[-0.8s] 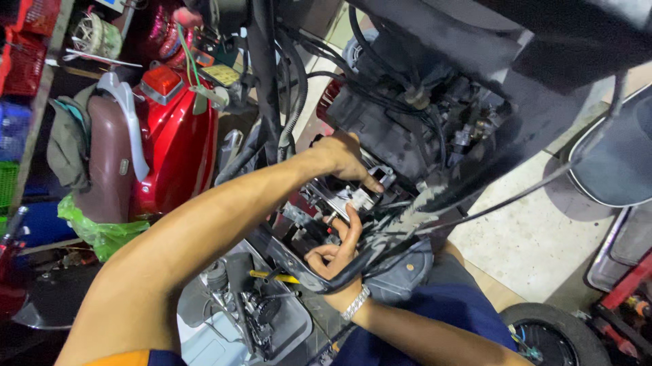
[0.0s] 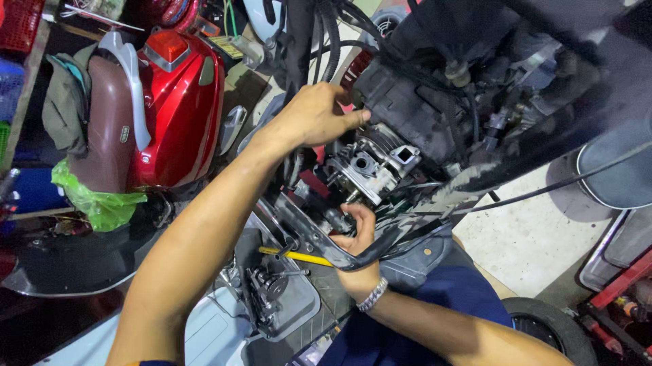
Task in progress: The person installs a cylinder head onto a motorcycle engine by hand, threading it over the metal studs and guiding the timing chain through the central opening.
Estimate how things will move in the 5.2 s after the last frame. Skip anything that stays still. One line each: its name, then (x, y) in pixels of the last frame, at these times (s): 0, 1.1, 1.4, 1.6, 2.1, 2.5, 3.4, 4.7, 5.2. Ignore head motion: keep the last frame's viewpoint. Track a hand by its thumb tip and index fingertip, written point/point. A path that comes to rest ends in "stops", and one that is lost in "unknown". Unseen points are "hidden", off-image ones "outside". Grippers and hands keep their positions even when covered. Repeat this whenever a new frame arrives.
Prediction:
silver metal cylinder head: (362, 173) (358, 171) (359, 170) (360, 170) (351, 180) (352, 176) (350, 177) (345, 178) (347, 181)
left hand: (366, 118)/(339, 99) (344, 164)/(313, 153) (345, 161)/(321, 155) (351, 166)/(322, 157) (344, 176)/(319, 161) (344, 178)/(320, 162) (265, 72)/(277, 69) (351, 67)/(346, 80) (281, 94)/(247, 92)
right hand: (325, 244)/(349, 207) (338, 239)/(359, 201) (339, 221)/(353, 194) (329, 231)/(353, 199) (335, 215)/(346, 197) (374, 190)/(340, 191) (367, 194)/(342, 199) (364, 197)/(337, 200) (365, 201)/(337, 200)

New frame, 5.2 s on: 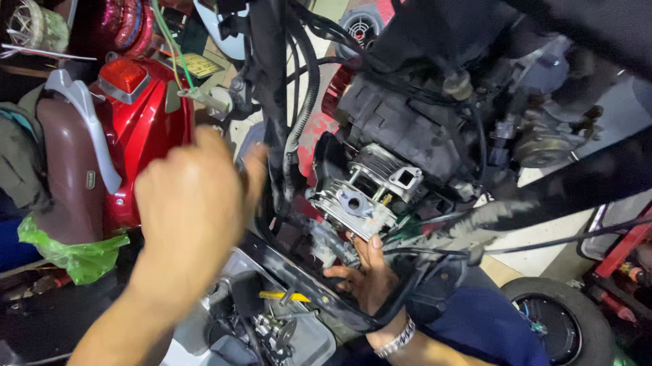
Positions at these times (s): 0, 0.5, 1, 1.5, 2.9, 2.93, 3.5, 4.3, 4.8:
silver metal cylinder head: (352, 209) (355, 212) (359, 212) (357, 215) (364, 197) (364, 196) (368, 192) (359, 195) (356, 203)
left hand: (267, 152)/(226, 157) (386, 181)/(366, 178) (391, 183)/(360, 168) (391, 188)/(370, 165) (363, 209)/(343, 183) (363, 208)/(341, 182) (367, 203)/(341, 177) (362, 241)/(352, 225) (370, 250)/(355, 246)
right hand: (380, 235)/(346, 232) (382, 238)/(350, 234) (386, 239)/(360, 239) (383, 242)/(355, 239) (353, 273)/(363, 227) (353, 273)/(362, 227) (354, 270)/(362, 224) (361, 271)/(361, 223) outside/(381, 351)

